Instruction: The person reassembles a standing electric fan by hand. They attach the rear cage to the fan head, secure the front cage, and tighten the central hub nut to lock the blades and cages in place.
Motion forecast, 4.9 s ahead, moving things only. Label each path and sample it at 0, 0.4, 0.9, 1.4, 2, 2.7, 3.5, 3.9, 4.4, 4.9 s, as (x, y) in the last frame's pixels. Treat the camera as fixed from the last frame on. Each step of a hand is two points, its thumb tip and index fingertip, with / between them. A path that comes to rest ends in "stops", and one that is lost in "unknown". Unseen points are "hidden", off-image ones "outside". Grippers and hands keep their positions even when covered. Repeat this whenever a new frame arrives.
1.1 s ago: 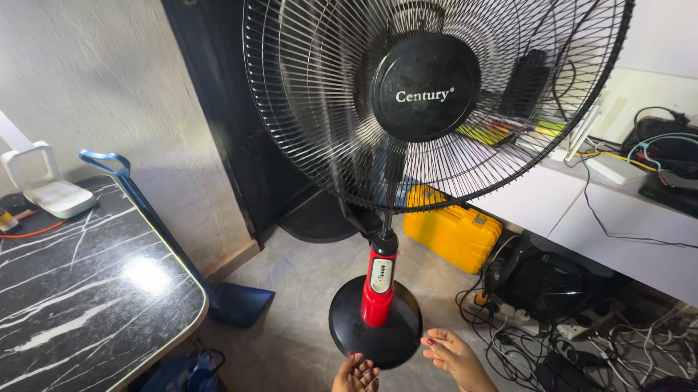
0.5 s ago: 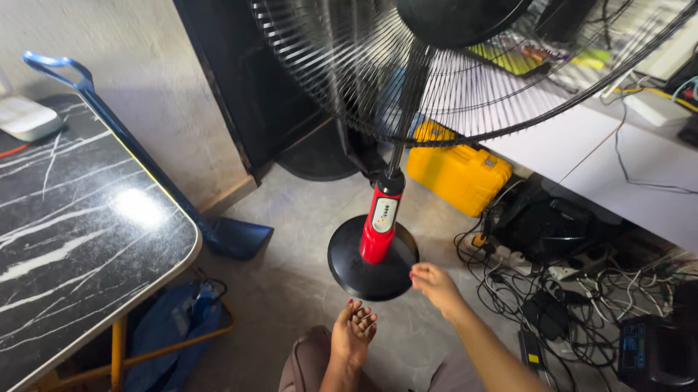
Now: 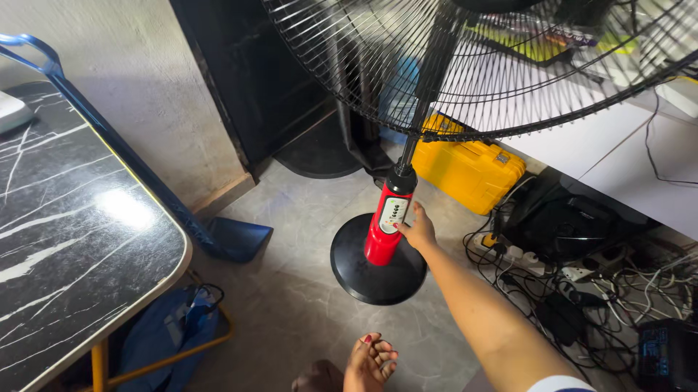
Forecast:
black and red standing fan: (428, 93) (428, 93) (428, 93) (428, 93) (428, 93) (428, 93) (399, 86) (392, 95) (408, 99) (413, 101)
left hand: (366, 339)/(377, 337) (366, 342)/(377, 340) (365, 342)/(377, 339) (363, 337)/(375, 336) (365, 276)/(375, 278) (367, 257)/(381, 275) outside/(334, 9) outside/(372, 11) outside/(388, 24) (380, 27)/(384, 49)
right hand: (396, 225)/(417, 203) (394, 221)/(410, 201) (396, 222)/(411, 204) (394, 225)/(410, 204) (418, 258)/(416, 246) (625, 246)/(588, 231) outside outside outside outside

